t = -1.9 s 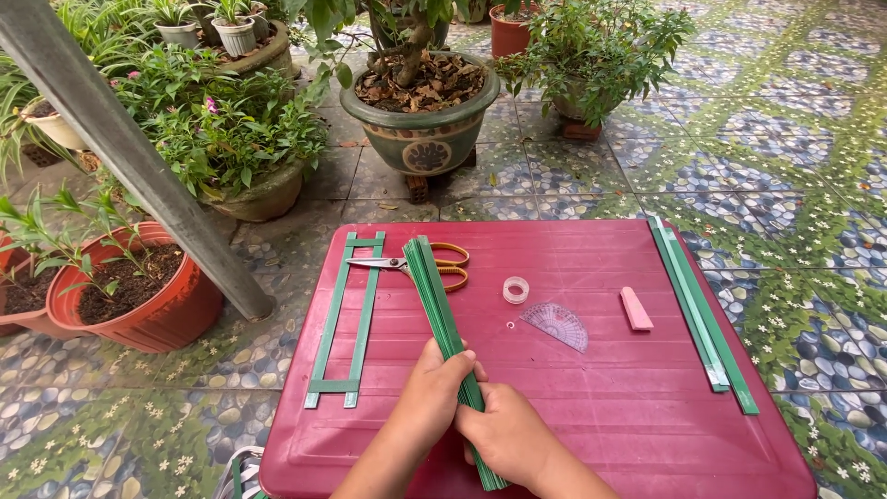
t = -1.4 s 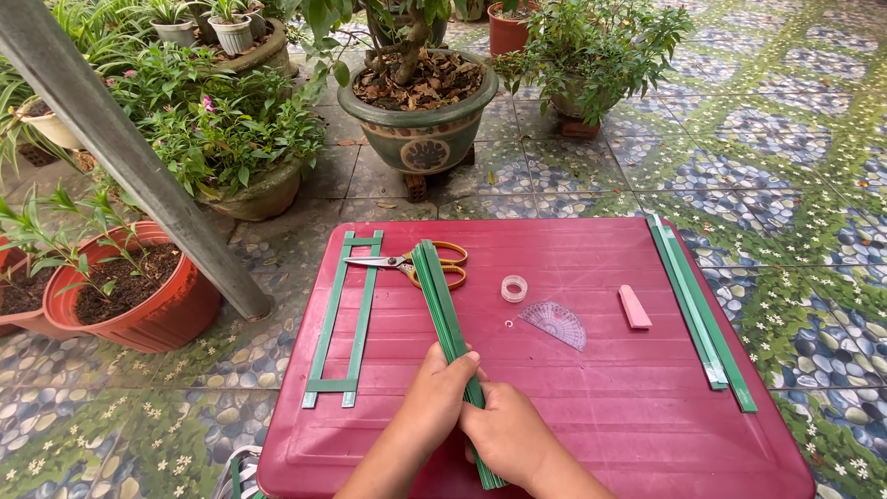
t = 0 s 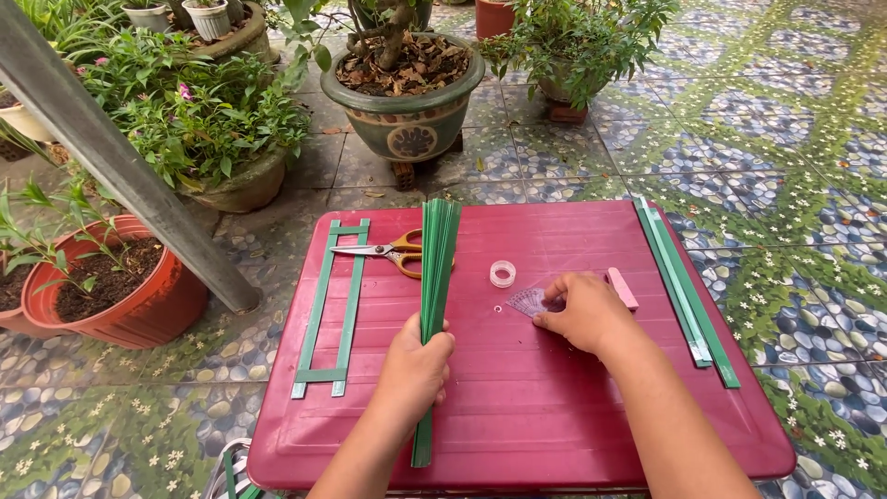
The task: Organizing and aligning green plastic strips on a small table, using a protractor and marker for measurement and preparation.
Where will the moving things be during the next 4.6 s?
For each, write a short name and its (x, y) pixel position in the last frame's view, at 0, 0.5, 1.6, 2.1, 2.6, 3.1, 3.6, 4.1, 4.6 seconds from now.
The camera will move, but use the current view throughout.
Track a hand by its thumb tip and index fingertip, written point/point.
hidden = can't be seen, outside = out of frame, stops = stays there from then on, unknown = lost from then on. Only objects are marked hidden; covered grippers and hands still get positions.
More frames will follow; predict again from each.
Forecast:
bundle of green plastic strips: (431, 330) (437, 332) (359, 301) (345, 298) (388, 304) (280, 277) (284, 280) (307, 283) (307, 276)
clear plastic protractor: (535, 304) (536, 306) (415, 291) (394, 287) (442, 308) (342, 272) (341, 276) (366, 285) (367, 275)
pink tapered marker block: (622, 288) (622, 288) (622, 288) (607, 283) (433, 334) (341, 316) (342, 323) (362, 333) (365, 325)
left hand: (445, 340)/(449, 331) (458, 334)/(452, 334) (403, 297)/(376, 301) (395, 292)/(366, 291) (435, 312)/(405, 309) (338, 280)/(307, 283) (340, 284)/(309, 284) (361, 290)/(330, 291) (361, 282)/(329, 284)
right hand: (536, 318)/(546, 299) (539, 320)/(561, 312) (678, 303)/(688, 285) (609, 301)/(617, 284) (435, 358)/(435, 355) (362, 439)/(384, 364) (775, 484)/outside (386, 455)/(420, 373) outside

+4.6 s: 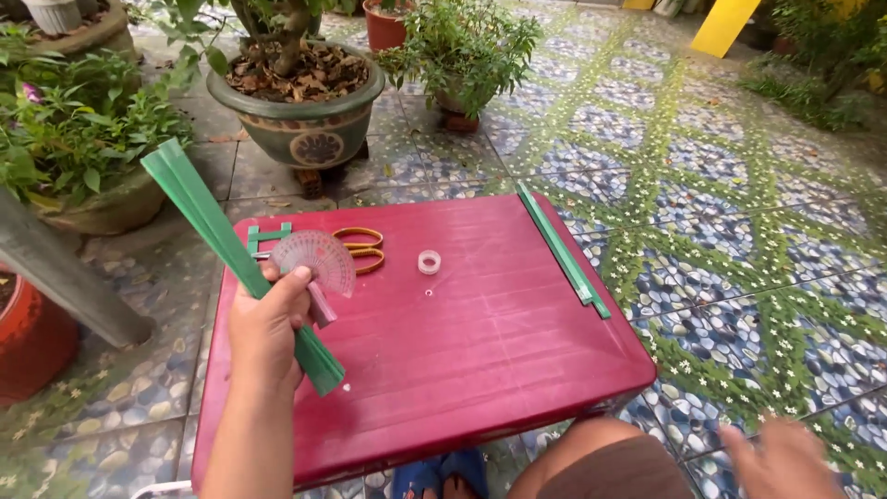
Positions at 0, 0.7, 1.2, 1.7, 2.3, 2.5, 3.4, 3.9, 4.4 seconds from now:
bundle of green plastic strips: (249, 272) (237, 282) (261, 289) (325, 291) (256, 282) (289, 284) (292, 294) (316, 301) (369, 309)
clear plastic protractor: (316, 261) (300, 267) (319, 276) (377, 304) (335, 308) (335, 296) stops
pink tapered marker block: (320, 305) (307, 312) (323, 322) (353, 342) (296, 330) (305, 338) (330, 329) (349, 308) (426, 310)
left hand: (304, 273)/(272, 277) (294, 278)/(261, 280) (311, 280)/(285, 286) (366, 305)/(341, 305) (302, 288)/(288, 295) (321, 297)/(308, 300) (327, 294)/(303, 308) (359, 292)/(334, 306) (384, 301)/(385, 316)
right hand: (713, 423)/(755, 416) (333, 334)/(359, 290) (685, 435)/(709, 391) (458, 319)/(453, 296) (356, 303)/(369, 291) (380, 316)/(384, 298) (416, 334)/(408, 328) (413, 329)/(403, 322) (421, 314)/(415, 319)

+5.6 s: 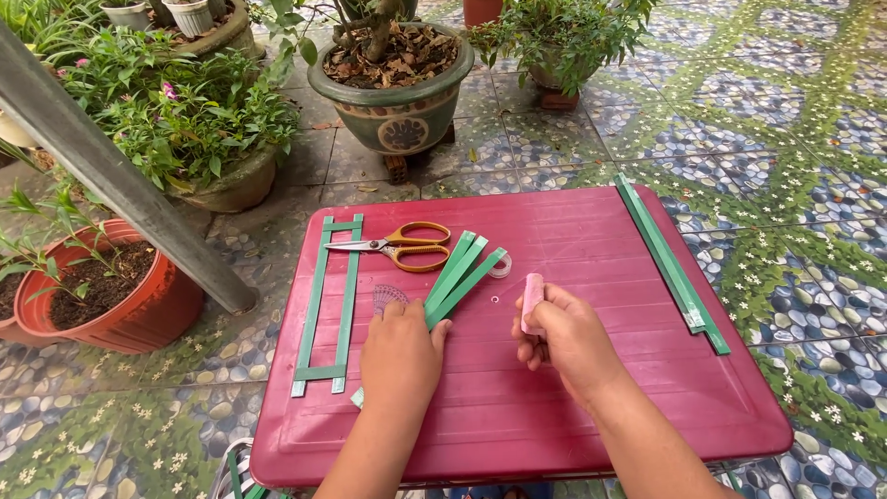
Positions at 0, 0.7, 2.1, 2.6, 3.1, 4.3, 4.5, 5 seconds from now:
pink tapered marker block: (532, 304) (562, 284) (585, 257) (572, 261) (569, 266) (514, 299) (485, 340) (582, 249)
single green plastic strip: hidden hidden (494, 307) (491, 307) (496, 306) (455, 303) (477, 324) (476, 319)
left hand: (447, 325)/(418, 317) (424, 323)/(412, 319) (472, 332)/(485, 348) (471, 333)/(485, 349) (471, 333)/(483, 349) (457, 322)/(477, 342) (477, 337)/(481, 367) (470, 337)/(485, 360)
right hand: (533, 318)/(521, 311) (562, 305)/(554, 296) (583, 274)/(570, 295) (574, 279)/(561, 299) (563, 270)/(561, 302) (528, 310)/(525, 334) (493, 344)/(508, 369) (580, 260)/(569, 287)

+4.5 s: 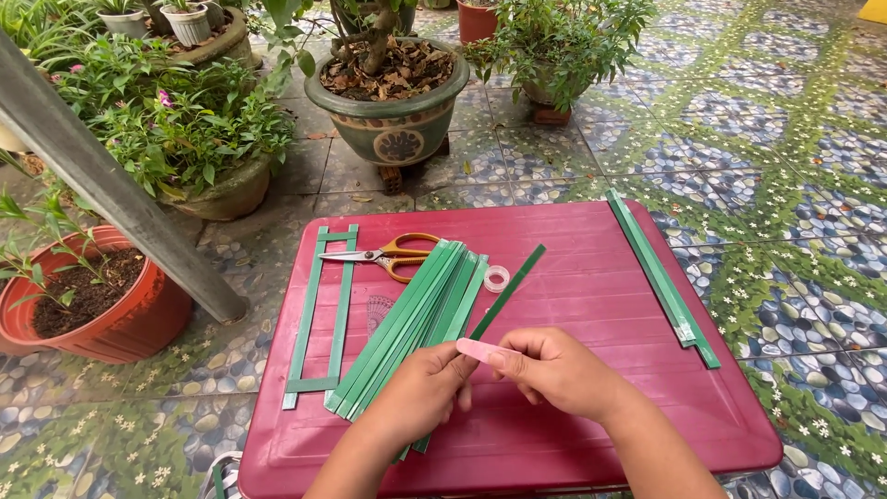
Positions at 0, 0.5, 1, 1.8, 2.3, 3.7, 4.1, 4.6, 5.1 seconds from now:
pink tapered marker block: (482, 352) (578, 263) (571, 267) (498, 313) (528, 330) (575, 265) (491, 322) (493, 317) (504, 310)
single green plastic strip: (474, 335) (473, 330) (474, 328) (479, 340) (532, 390) (498, 332) (513, 308) (515, 300) (510, 298)
left hand: (475, 349)/(478, 378) (468, 348)/(483, 372) (465, 349)/(478, 375) (473, 358)/(485, 378) (500, 406)/(509, 431) (472, 355)/(490, 363) (472, 351)/(489, 360) (469, 350)/(484, 361) (465, 348)/(480, 355)
right hand: (490, 356)/(505, 381) (577, 273)/(566, 300) (569, 274)/(563, 306) (511, 314)/(503, 330) (540, 323)/(544, 358) (566, 264)/(573, 303) (502, 319)/(495, 334) (508, 325)/(505, 353) (517, 323)/(521, 352)

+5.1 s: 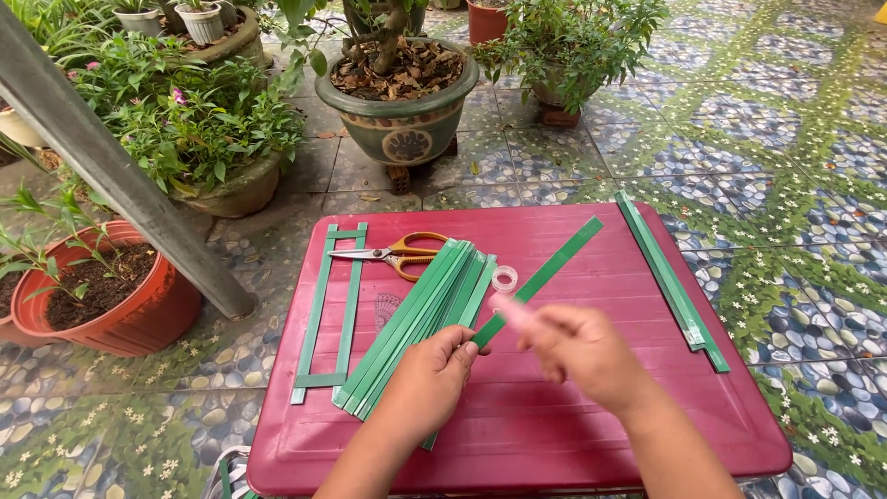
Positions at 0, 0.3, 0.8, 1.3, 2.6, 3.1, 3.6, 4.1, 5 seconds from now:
pink tapered marker block: (511, 310) (584, 262) (518, 292) (589, 298) (551, 276) (532, 297) (512, 302) (487, 329) (494, 331)
single green plastic strip: (518, 298) (504, 321) (516, 325) (624, 335) (606, 304) stops
single green plastic strip: hidden hidden hidden hidden (492, 339) (484, 339) (482, 339) (495, 322) (467, 313)
left hand: (471, 348)/(487, 355) (474, 349)/(492, 361) (484, 358)/(502, 356) (444, 366)/(425, 345) (473, 351)/(486, 370) (471, 351)/(482, 367) (469, 351)/(483, 367) (469, 352)/(482, 365) (468, 343)/(474, 349)
right hand: (524, 323)/(527, 352) (582, 269)/(574, 302) (531, 307)/(509, 316) (598, 300)/(624, 335) (554, 283)/(566, 322) (534, 300)/(540, 331) (523, 305)/(524, 331) (496, 325)/(506, 356) (505, 335)/(510, 363)

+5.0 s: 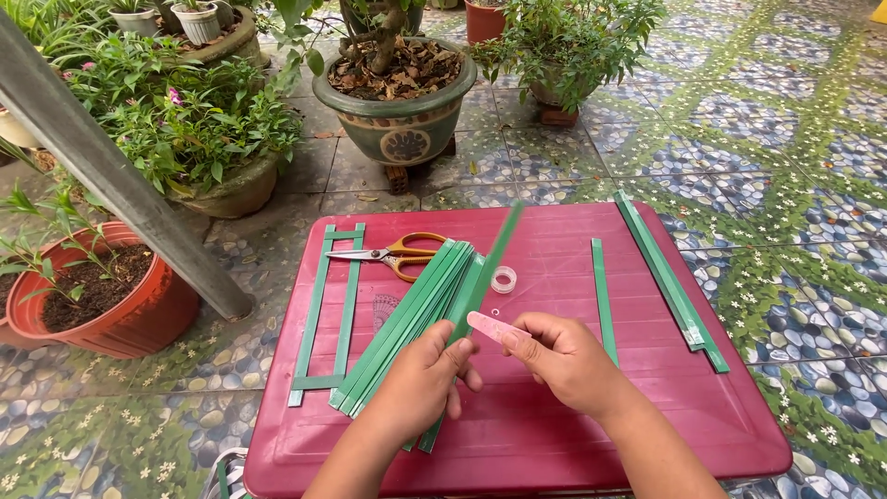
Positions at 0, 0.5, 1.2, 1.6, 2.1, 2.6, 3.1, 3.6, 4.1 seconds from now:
pink tapered marker block: (495, 330) (576, 261) (492, 323) (578, 262) (577, 262) (506, 309) (543, 292) (550, 293) (535, 288)
single green plastic strip: (467, 312) (478, 326) (483, 320) (484, 323) (482, 321) (402, 296) (443, 362) (497, 405) (496, 343)
left hand: (469, 342)/(474, 348) (468, 346)/(482, 369) (472, 347)/(484, 371) (470, 347)/(483, 371) (469, 346)/(482, 370) (462, 325)/(468, 315) (467, 383)/(508, 337) (479, 395)/(521, 380) (474, 359)/(490, 358)
right hand: (505, 334)/(510, 362) (582, 276)/(572, 302) (517, 326)/(516, 350) (583, 278)/(573, 302) (580, 274)/(569, 297) (517, 320)/(498, 331) (553, 298)/(540, 314) (560, 296)/(556, 321) (545, 300)/(533, 302)

